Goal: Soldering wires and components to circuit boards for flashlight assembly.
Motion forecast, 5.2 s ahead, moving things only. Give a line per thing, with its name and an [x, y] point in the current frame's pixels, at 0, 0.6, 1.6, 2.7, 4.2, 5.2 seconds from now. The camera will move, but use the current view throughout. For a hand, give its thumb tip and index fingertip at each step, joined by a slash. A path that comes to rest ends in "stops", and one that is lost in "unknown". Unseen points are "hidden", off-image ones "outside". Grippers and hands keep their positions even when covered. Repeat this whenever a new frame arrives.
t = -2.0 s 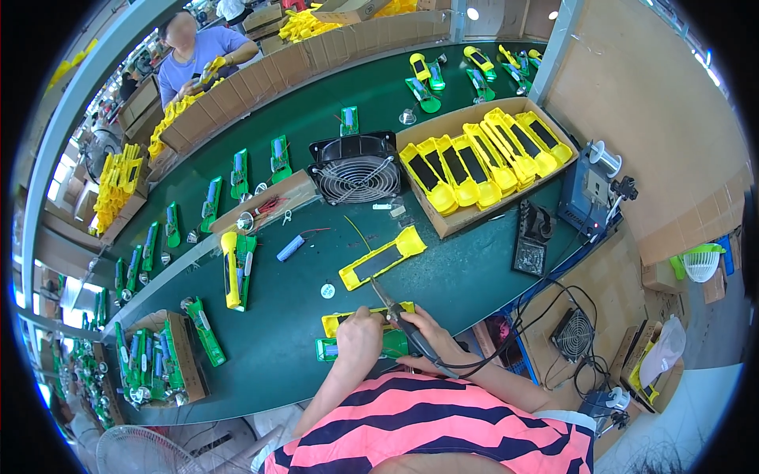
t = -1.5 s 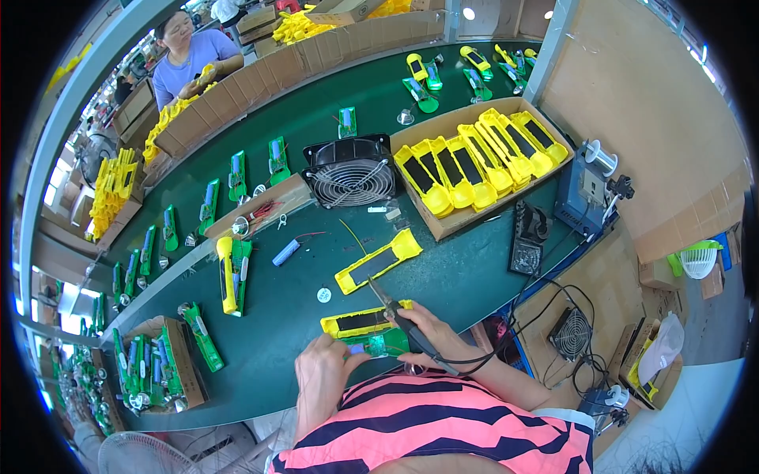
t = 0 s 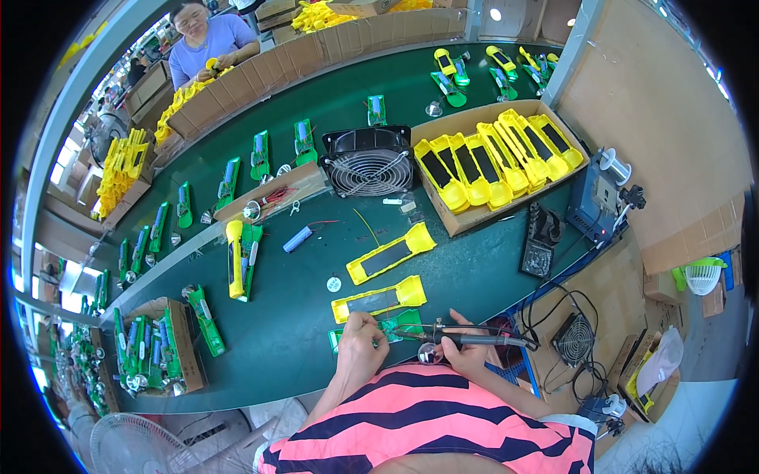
right hand: [439, 341]/[441, 332] [440, 342]/[440, 335] [453, 334]/[453, 327] [448, 336]/[450, 328] [442, 337]/[443, 330] [449, 333]/[449, 328]

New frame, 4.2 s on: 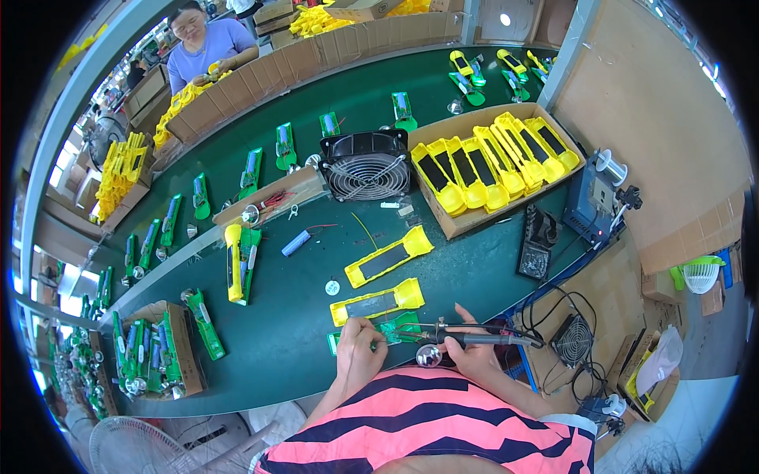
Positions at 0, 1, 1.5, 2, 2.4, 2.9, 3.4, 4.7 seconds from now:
soldering iron: [460, 337] [463, 334] [461, 330] [460, 328] [472, 314] [426, 276] [487, 300] [486, 309]
yellow flashlight shell with solar panel: [375, 305] [375, 305] [375, 305] [375, 305] [375, 305] [374, 303] [371, 245] [404, 85]
green flashlight shell with battery and circuit board: [374, 333] [374, 333] [374, 333] [374, 334] [374, 331] [377, 333] [391, 268] [414, 89]
yellow flashlight shell with solar panel: [387, 260] [387, 260] [387, 260] [387, 260] [387, 260] [391, 267] [456, 277] [451, 287]
green flashlight shell with battery and circuit board: [403, 111] [403, 111] [403, 111] [403, 111] [403, 111] [403, 111] [403, 111] [465, 189]
left hand: [379, 343]/[377, 340] [374, 356]/[381, 346] [377, 353]/[384, 340] [378, 352]/[385, 342] [377, 350]/[383, 340] [331, 318]/[331, 303] [352, 295]/[326, 267] [420, 222]/[438, 185]
right hand: [441, 340]/[442, 333] [448, 336]/[448, 330] [442, 336]/[444, 329] [443, 333]/[443, 327] [453, 318]/[453, 303] [432, 274]/[418, 257] [484, 303]/[479, 285] [480, 311]/[478, 293]

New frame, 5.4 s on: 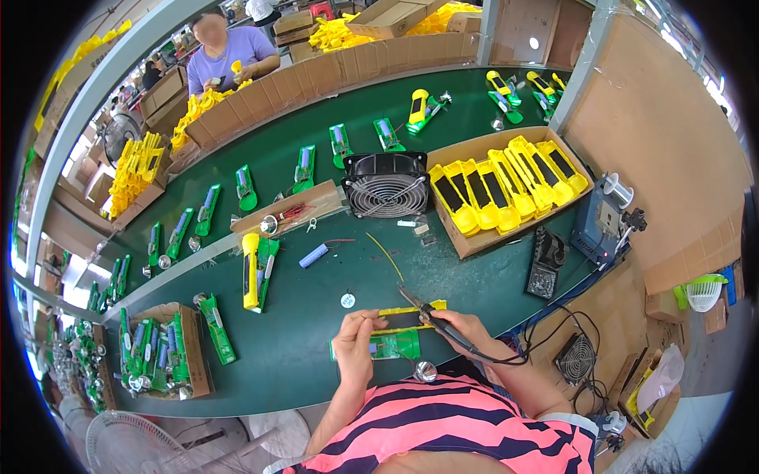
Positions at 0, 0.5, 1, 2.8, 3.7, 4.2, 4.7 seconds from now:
soldering iron: [439, 325] [444, 316] [436, 315] [455, 323] [464, 308] [460, 311] [425, 342]
yellow flashlight shell with solar panel: [403, 319] [394, 327] [391, 329] [403, 325] [384, 325] stops
left hand: [375, 323]/[379, 317] [367, 331]/[368, 332] [367, 333]/[368, 334] [395, 353]/[398, 348] [388, 332]/[391, 329] stops
right hand: [439, 335]/[434, 311] [430, 321]/[428, 316] [423, 318]/[421, 315] [441, 340]/[446, 312] [449, 316]/[450, 310] [441, 318]/[442, 313] [415, 364]/[421, 327]

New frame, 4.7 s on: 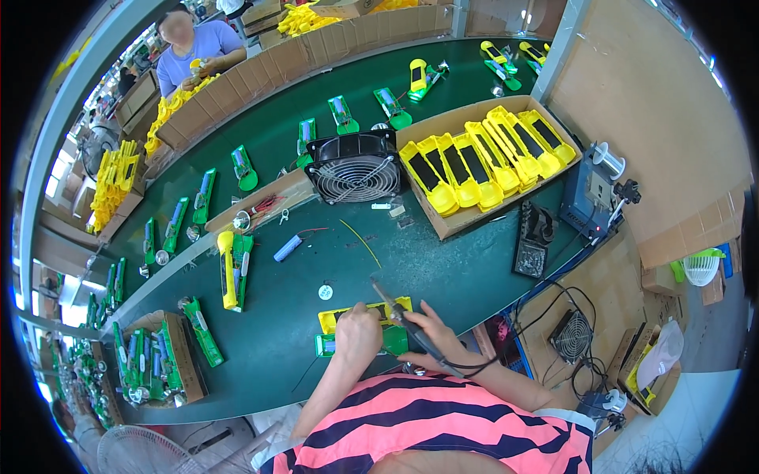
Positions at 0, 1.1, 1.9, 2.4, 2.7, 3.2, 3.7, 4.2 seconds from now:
soldering iron: [413, 331] [464, 332] [458, 327] [466, 329] [465, 330] [463, 327] stops
yellow flashlight shell with solar panel: [365, 315] [372, 294] stops
green flashlight shell with battery and circuit board: [362, 342] [373, 327] stops
left hand: [373, 322]/[374, 320] [378, 336]/[375, 333] [378, 335]/[375, 334] [375, 333]/[374, 331] [376, 345]/[366, 348] [366, 350]/[372, 336] [377, 348]/[382, 335] [378, 345]/[383, 337]
right hand: [404, 353]/[406, 315] [446, 334]/[447, 325] [443, 329]/[443, 321] [448, 332]/[449, 321] [447, 330]/[448, 323] stops

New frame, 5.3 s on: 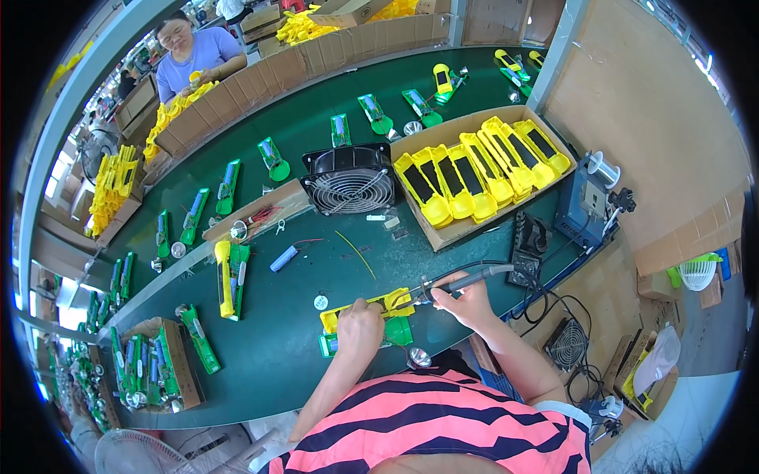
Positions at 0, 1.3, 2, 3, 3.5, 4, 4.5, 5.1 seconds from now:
soldering iron: [449, 288] [448, 194] [503, 301] [490, 299] [481, 315] [484, 314] [485, 294] [482, 308]
yellow flashlight shell with solar panel: [368, 312] [370, 308] [368, 301] [366, 245] [368, 97] [380, 110] [402, 135] [410, 110]
green flashlight shell with battery and circuit board: [374, 337] [374, 337] [373, 330] [378, 261] [395, 159] [407, 92] [439, 108] [417, 73]
yellow flashlight shell with solar panel: [435, 181] [444, 181] [460, 285] [458, 280] [451, 292] [452, 292] [457, 278] [454, 284]
left hand: [374, 315]/[376, 311] [376, 313]/[376, 312] [391, 338]/[375, 311] [334, 279]/[312, 247] [375, 118]/[359, 96] [407, 103]/[422, 73] [422, 116]/[463, 85] [430, 80]/[421, 63]
right hand: [430, 293]/[433, 289] [443, 196]/[444, 176] [488, 304]/[502, 285] [478, 304]/[491, 282] [468, 323]/[482, 298] [469, 322]/[484, 297] [472, 302]/[485, 279] [470, 312]/[482, 289]

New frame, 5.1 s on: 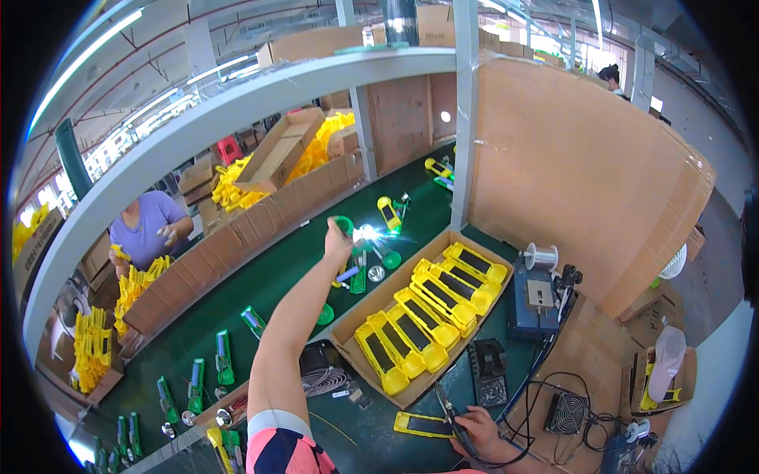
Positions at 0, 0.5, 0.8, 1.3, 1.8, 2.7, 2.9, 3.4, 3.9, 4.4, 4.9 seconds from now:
soldering iron: [460, 434] [460, 427] [465, 432] [428, 449] [422, 459] [408, 450] [425, 450] [420, 458] [417, 455] [414, 463] [421, 447]
yellow flashlight shell with solar panel: [340, 292] [341, 270] stops
green flashlight shell with battery and circuit board: [342, 231] [362, 275] stops
yellow flashlight shell with solar panel: [427, 425] [429, 424] [430, 418] [388, 444] [372, 471] [372, 471] [375, 470] [377, 471] [375, 471] outside outside
green flashlight shell with battery and circuit board: [357, 271] [420, 377] outside outside stops
left hand: [355, 237]/[342, 222] [396, 387]/[437, 344] outside outside outside outside outside outside outside outside outside
right hand: [451, 440]/[455, 420] [452, 437]/[456, 417] [457, 438]/[459, 424] [428, 453]/[418, 444] [405, 469]/[402, 459] [396, 457]/[396, 455] [413, 457]/[410, 452] [415, 472]/[407, 451] [414, 470]/[405, 449] [405, 473]/[397, 460] [410, 459]/[406, 453]

